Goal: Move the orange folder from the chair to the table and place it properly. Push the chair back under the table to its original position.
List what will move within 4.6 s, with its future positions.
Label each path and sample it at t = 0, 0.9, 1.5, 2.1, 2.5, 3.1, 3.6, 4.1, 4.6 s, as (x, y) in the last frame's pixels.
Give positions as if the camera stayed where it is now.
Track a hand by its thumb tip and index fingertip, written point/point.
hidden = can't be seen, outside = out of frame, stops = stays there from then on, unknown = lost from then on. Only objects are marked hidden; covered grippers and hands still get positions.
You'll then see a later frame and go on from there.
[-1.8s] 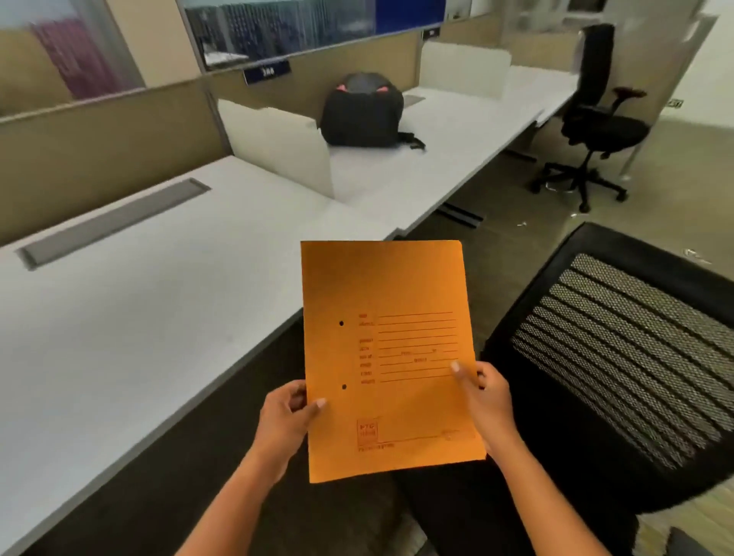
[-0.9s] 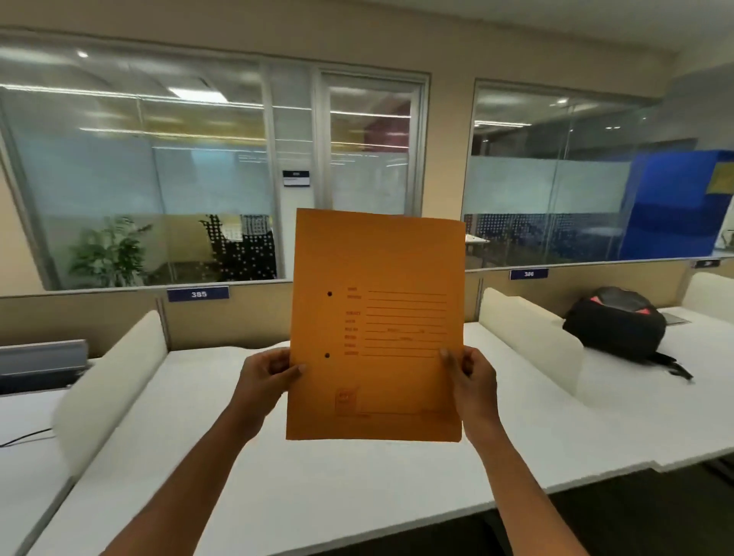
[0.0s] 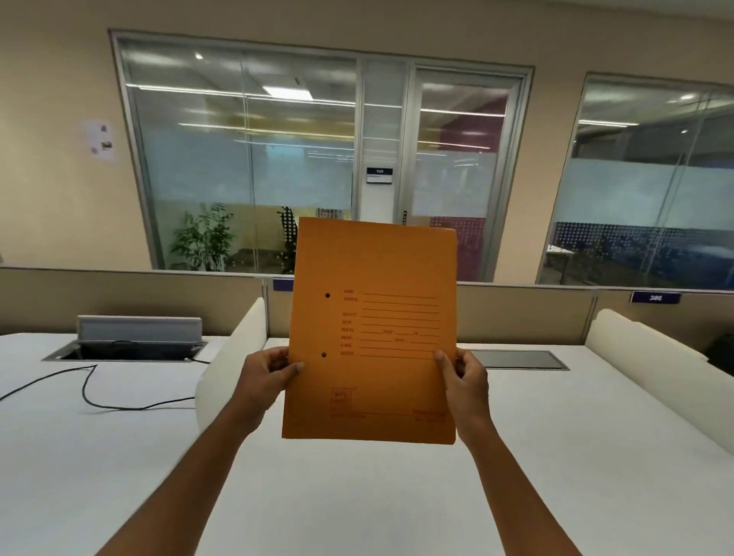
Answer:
orange folder: (373, 331) (313, 346) (295, 365) stops
left hand: (302, 361)/(301, 348) (277, 342)/(275, 340) (265, 366)/(258, 360) (269, 375)/(263, 371) (273, 377)/(267, 372) (289, 398)/(283, 392) (313, 453)/(307, 442) (371, 526)/(364, 509) outside
right hand: (439, 348)/(442, 349) (351, 343)/(351, 345) (327, 362)/(330, 363) (324, 368)/(328, 367) (323, 366)/(331, 361) (351, 381)/(359, 375) (386, 438)/(394, 428) (471, 522)/(473, 503) outside

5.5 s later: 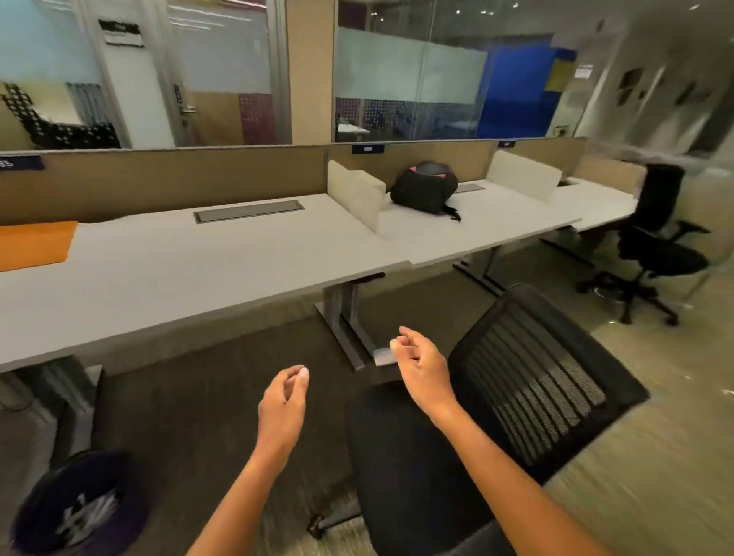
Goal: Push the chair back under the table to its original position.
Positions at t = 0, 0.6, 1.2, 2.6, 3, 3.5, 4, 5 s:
black mesh office chair with gray armrests: (487, 436) (487, 436) (487, 436) (442, 422) (397, 424) (331, 459) (313, 460) (279, 404)
left hand: (306, 372)/(308, 366) (530, 381)/(526, 378) (654, 362)/(593, 342) (588, 404)/(533, 364) (521, 431)/(484, 382) (430, 461)/(390, 448) (353, 462)/(328, 501) (260, 374)/(244, 387)
right hand: (394, 342)/(399, 329) (626, 362)/(628, 353) (604, 320)/(605, 315) (535, 340)/(539, 334) (490, 372)/(504, 355) (425, 400)/(423, 403) (391, 416)/(409, 418) (315, 348)/(327, 354)

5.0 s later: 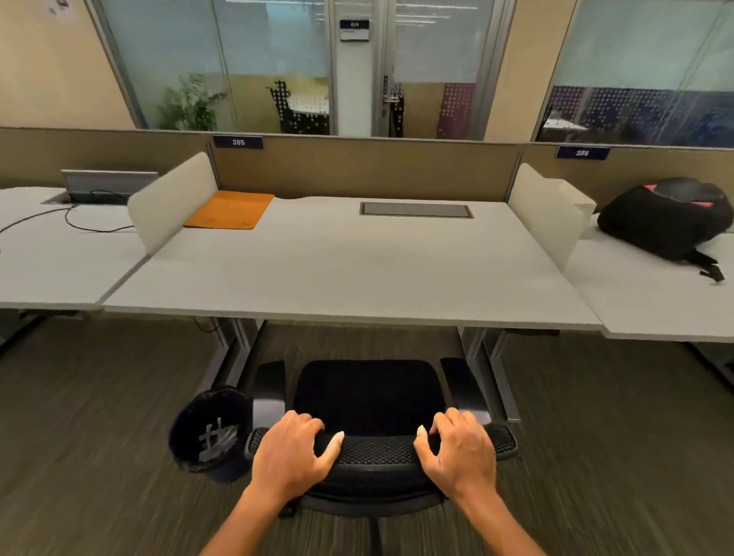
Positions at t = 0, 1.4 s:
black mesh office chair with gray armrests: (372, 441) (372, 325)
left hand: (342, 436)/(323, 438) (351, 301)/(338, 286)
right hand: (420, 430)/(434, 444) (401, 303)/(410, 298)

